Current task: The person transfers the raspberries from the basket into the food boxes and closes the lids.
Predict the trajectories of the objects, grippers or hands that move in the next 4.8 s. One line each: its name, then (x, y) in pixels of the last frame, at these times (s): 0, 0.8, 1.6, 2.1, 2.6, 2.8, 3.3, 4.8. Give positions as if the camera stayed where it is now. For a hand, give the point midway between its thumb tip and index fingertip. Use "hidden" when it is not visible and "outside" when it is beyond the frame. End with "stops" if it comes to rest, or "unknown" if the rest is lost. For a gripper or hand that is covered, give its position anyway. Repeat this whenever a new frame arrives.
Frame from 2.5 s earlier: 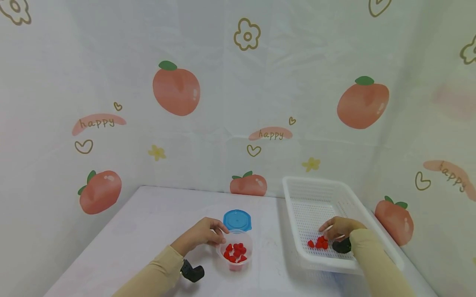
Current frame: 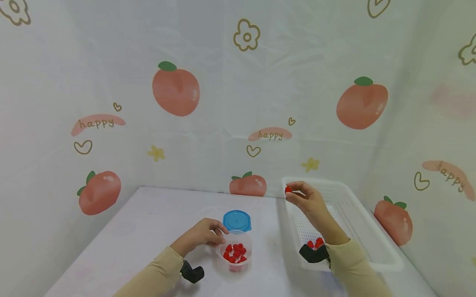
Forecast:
red raspberry: (288, 190) (253, 229) (249, 242) hidden hidden hidden hidden hidden
right hand: (284, 193) (249, 231) (243, 244) (243, 244) (243, 243) (243, 240) (268, 198) (316, 229)

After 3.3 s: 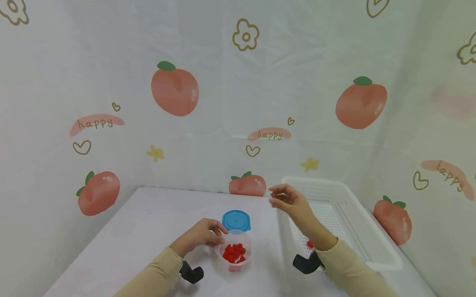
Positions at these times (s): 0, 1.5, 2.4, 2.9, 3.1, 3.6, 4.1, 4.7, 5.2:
red raspberry: (319, 240) (319, 240) (319, 239) (317, 232) (316, 221) (308, 191) (285, 191) (251, 228) (248, 242)
right hand: (267, 198) (315, 229) (318, 243) (318, 237) (315, 225) (306, 195) (282, 195) (247, 231) (243, 244)

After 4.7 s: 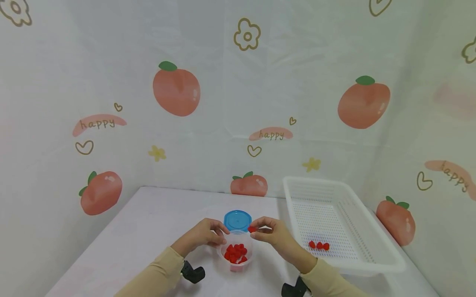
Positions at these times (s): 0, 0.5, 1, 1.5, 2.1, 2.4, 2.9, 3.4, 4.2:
red raspberry: (252, 229) (249, 242) (248, 244) hidden hidden hidden hidden hidden hidden
right hand: (248, 231) (244, 245) (243, 247) (243, 247) (246, 238) (260, 217) (298, 189) (313, 207) (324, 245)

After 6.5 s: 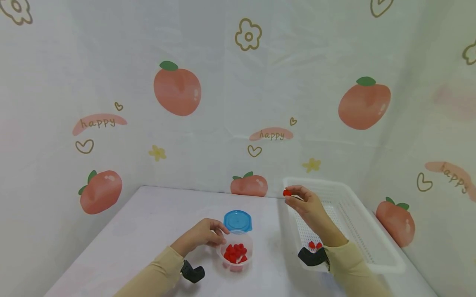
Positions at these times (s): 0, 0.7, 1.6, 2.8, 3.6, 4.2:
red raspberry: (287, 193) (254, 226) (249, 239) hidden hidden hidden
right hand: (284, 196) (250, 228) (244, 242) (244, 243) (272, 206) (307, 191)

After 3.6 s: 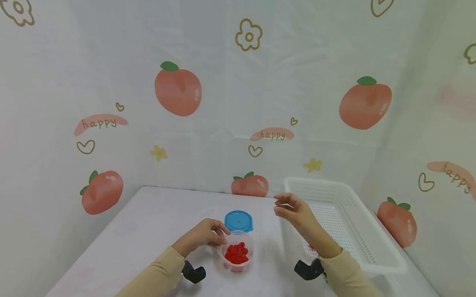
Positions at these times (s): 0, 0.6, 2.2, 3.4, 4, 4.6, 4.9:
red raspberry: (320, 246) (320, 246) (320, 246) (317, 190) (288, 191) (258, 223) (252, 235)
right hand: (272, 206) (307, 191) (321, 250) (314, 194) (286, 194) (253, 226) (247, 237)

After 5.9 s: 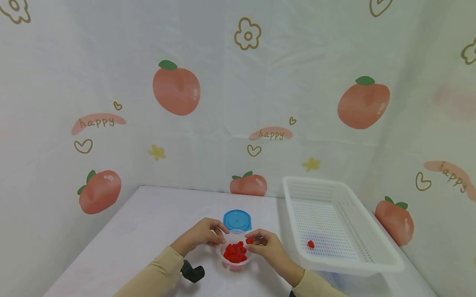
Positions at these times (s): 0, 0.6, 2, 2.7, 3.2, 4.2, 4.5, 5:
red raspberry: (311, 244) (311, 244) (311, 244) (311, 244) (311, 244) (309, 230) (304, 208) (297, 189)
right hand: (243, 243) (243, 243) (309, 196) (305, 235) (310, 247) (309, 236) (303, 213) (294, 193)

